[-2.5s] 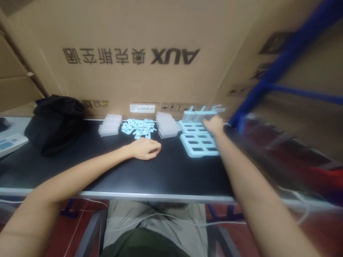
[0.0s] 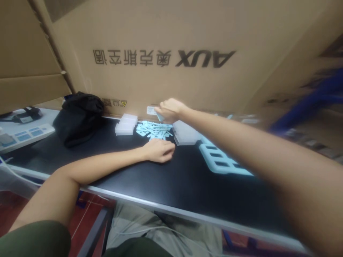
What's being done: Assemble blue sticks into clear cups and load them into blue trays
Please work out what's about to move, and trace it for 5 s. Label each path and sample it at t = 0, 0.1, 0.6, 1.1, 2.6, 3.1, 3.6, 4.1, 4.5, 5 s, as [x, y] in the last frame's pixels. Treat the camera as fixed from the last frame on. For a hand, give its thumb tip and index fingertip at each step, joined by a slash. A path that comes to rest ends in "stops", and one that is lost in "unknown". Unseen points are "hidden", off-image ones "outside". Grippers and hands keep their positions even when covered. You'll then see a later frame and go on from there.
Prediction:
clear cup with blue lid: [162, 113] [163, 114] [139, 116] [127, 117] stops
clear plastic cup: hidden hidden hidden hidden [227, 129] [228, 129] [244, 113] [179, 131] [182, 130] [174, 131]
blue stick: hidden hidden hidden hidden hidden hidden [250, 102] [169, 128] [169, 127] [165, 130]
left hand: [171, 154]/[169, 155] [171, 155]/[170, 155] [173, 163]/[172, 164] [174, 165]/[173, 166] unknown
right hand: [163, 120]/[159, 111] [162, 122]/[159, 112] [137, 119]/[137, 110] [126, 118]/[128, 113] [216, 134]/[225, 136] [217, 132]/[226, 136] [227, 118]/[231, 117] [179, 136]/[180, 132] [184, 135]/[185, 131] [168, 134]/[176, 122]

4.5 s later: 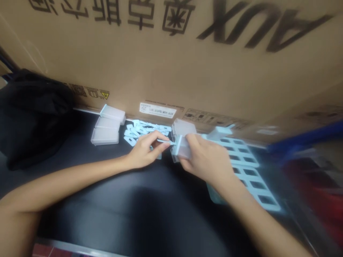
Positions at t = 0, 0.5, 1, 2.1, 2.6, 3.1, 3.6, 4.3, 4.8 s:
clear plastic cup: [184, 147] [174, 152] [181, 153] [181, 155] [181, 157] [190, 155] [200, 160] [204, 170] [248, 170]
blue stick: [167, 142] [161, 150] [165, 152] [162, 151] [163, 153] [168, 152] [173, 155] [173, 163] hidden
left hand: [169, 145]/[168, 143] [161, 151]/[162, 149] [160, 156]/[163, 152] [155, 153]/[153, 150] [155, 154]/[153, 151] [157, 156]/[155, 151] [160, 158]/[159, 156] [161, 166]/[155, 163] [152, 153]/[139, 153]
right hand: [185, 153]/[187, 148] [164, 156]/[177, 137] [167, 161]/[169, 151] [166, 163]/[170, 148] [170, 163]/[185, 147] [179, 165]/[190, 145] [190, 171]/[197, 145] [191, 185]/[196, 159] [225, 178]/[242, 157]

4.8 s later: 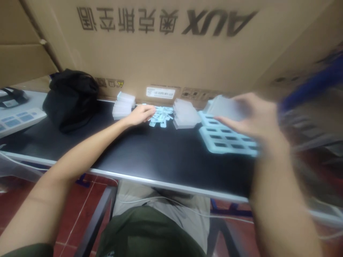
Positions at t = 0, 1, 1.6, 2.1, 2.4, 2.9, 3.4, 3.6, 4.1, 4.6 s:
clear plastic cup: [228, 109] [189, 113] [177, 103] [155, 101] [144, 99] [137, 95] [127, 90] [138, 90] [154, 95] [125, 93]
left hand: [160, 110]/[150, 118] [153, 109]/[153, 111] [151, 113]/[151, 111] [119, 103]/[117, 100] [113, 99]/[111, 99] [118, 100]/[115, 97] [122, 94]/[119, 93] [125, 85]/[121, 88] [123, 94]/[123, 93] [114, 103]/[113, 99]
right hand: [213, 117]/[225, 105] [183, 123]/[188, 114] [171, 112]/[175, 105] unknown

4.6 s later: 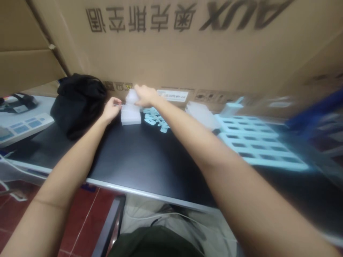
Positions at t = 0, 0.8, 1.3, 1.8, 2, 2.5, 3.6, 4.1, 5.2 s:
clear plastic cup: [132, 96] [127, 104] [131, 101] stops
clear plastic cup: [230, 110] [230, 110] [230, 110] [230, 110] [231, 105] [238, 101] [199, 98] [189, 101] [173, 110]
blue stick: [240, 101] [240, 101] [240, 101] [240, 101] [238, 95] [253, 86] hidden hidden hidden
left hand: [120, 107]/[120, 103] [125, 109]/[122, 104] [120, 104]/[120, 102] [127, 108]/[127, 103] [127, 112]/[128, 105] [124, 109]/[124, 101] unknown
right hand: [135, 105]/[135, 92] [129, 109]/[128, 103] [138, 97]/[141, 89] [241, 102]/[239, 102] [224, 110]/[226, 109] [223, 107]/[239, 105] [195, 103]/[196, 102] [181, 109]/[187, 98] [171, 116]/[173, 103]

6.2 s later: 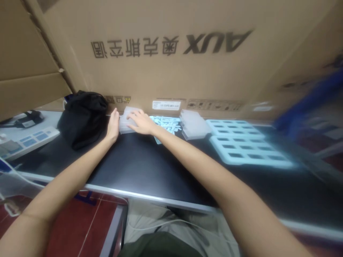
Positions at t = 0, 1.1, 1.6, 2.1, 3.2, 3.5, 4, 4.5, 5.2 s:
stack of clear cups: [194, 125] [186, 124] [175, 124] [166, 119] hidden hidden hidden hidden hidden
stack of clear cups: [126, 126] hidden [151, 120] hidden hidden hidden hidden hidden hidden
clear plastic cup: hidden hidden hidden hidden hidden hidden hidden [194, 141] [209, 130]
blue slotted lid: hidden hidden hidden hidden hidden hidden [169, 143] [180, 150] [186, 155]
right hand: [128, 126]/[128, 120] [183, 138]/[184, 117] [170, 125]/[176, 115] [162, 118]/[170, 106] [174, 142]/[171, 135] [166, 148]/[162, 141] [175, 145]/[170, 139] [195, 151]/[195, 141] [206, 138]/[203, 132]

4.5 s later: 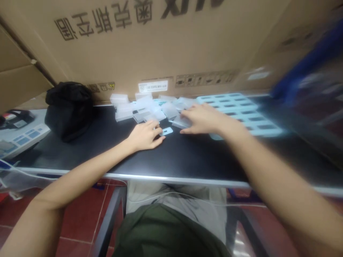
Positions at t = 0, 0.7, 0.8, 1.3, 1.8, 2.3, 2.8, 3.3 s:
clear plastic cup: [181, 121] [190, 107] [192, 107] [180, 119] [173, 132] [170, 120] [161, 125] [165, 128]
blue slotted lid: [167, 131] [172, 136] [175, 134] [174, 139] [167, 138] [156, 124] [167, 120] [169, 121]
left hand: [163, 137]/[160, 133] [168, 141]/[166, 138] [171, 140]/[168, 137] [169, 143]/[165, 134] [168, 144]/[166, 131] [165, 131]/[160, 118] [164, 125]/[164, 118] [169, 132]/[165, 118]
right hand: [181, 131]/[182, 121] [186, 115]/[185, 110] [188, 115]/[186, 108] [182, 122]/[173, 106] [174, 139]/[165, 130] [175, 131]/[168, 116] [186, 128]/[180, 124] [189, 119]/[182, 123]

